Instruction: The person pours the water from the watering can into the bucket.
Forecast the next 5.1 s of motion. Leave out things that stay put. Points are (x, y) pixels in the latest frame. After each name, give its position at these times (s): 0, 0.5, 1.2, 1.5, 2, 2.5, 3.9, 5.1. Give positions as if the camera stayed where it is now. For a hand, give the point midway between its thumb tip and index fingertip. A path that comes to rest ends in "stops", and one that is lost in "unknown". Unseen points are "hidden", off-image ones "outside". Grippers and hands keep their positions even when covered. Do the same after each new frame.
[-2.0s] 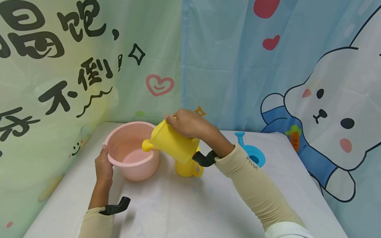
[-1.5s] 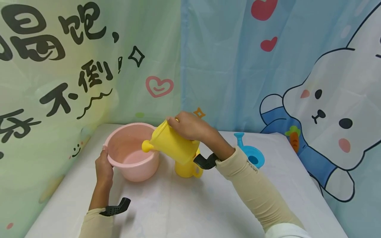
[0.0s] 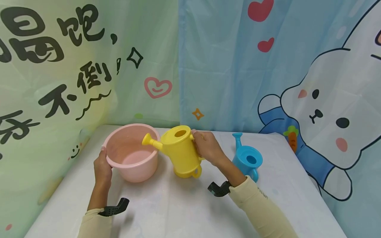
yellow watering can: (181, 149) (197, 142) (218, 140) (215, 144) (215, 152) (214, 154) (216, 158) (216, 158)
right hand: (200, 138) (221, 139) (239, 143) (230, 148) (226, 154) (225, 157) (249, 163) (258, 169)

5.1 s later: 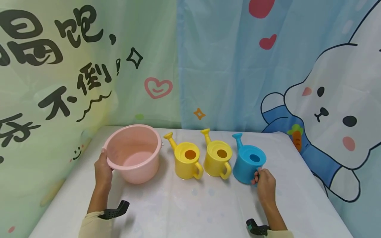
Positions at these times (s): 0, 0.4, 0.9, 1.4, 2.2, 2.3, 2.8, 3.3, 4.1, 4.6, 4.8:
blue watering can: (249, 164) (250, 168) (251, 166) (253, 158) (236, 150) (233, 150) (214, 147) (199, 148) (185, 151) (183, 150) (182, 149)
right hand: (261, 169) (266, 170) (269, 166) (273, 158) (259, 146) (256, 146) (238, 139) (221, 137) (206, 139) (199, 136) (197, 135)

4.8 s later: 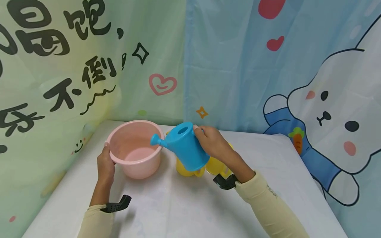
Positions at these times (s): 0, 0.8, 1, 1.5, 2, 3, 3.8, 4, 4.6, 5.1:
blue watering can: (188, 146) (186, 143) (186, 142) (185, 141) (184, 139) stops
right hand: (201, 134) (195, 129) (195, 127) (194, 123) (191, 123) (187, 126) (187, 122) stops

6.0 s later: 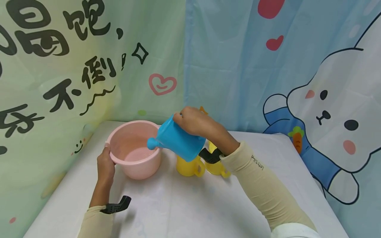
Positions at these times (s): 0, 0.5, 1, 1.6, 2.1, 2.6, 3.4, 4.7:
blue watering can: (182, 138) (182, 137) (180, 138) (181, 140) (184, 139) (192, 137) (205, 141) (258, 145)
right hand: (186, 121) (186, 119) (184, 121) (188, 122) (195, 124) (211, 123) (230, 132) (281, 149)

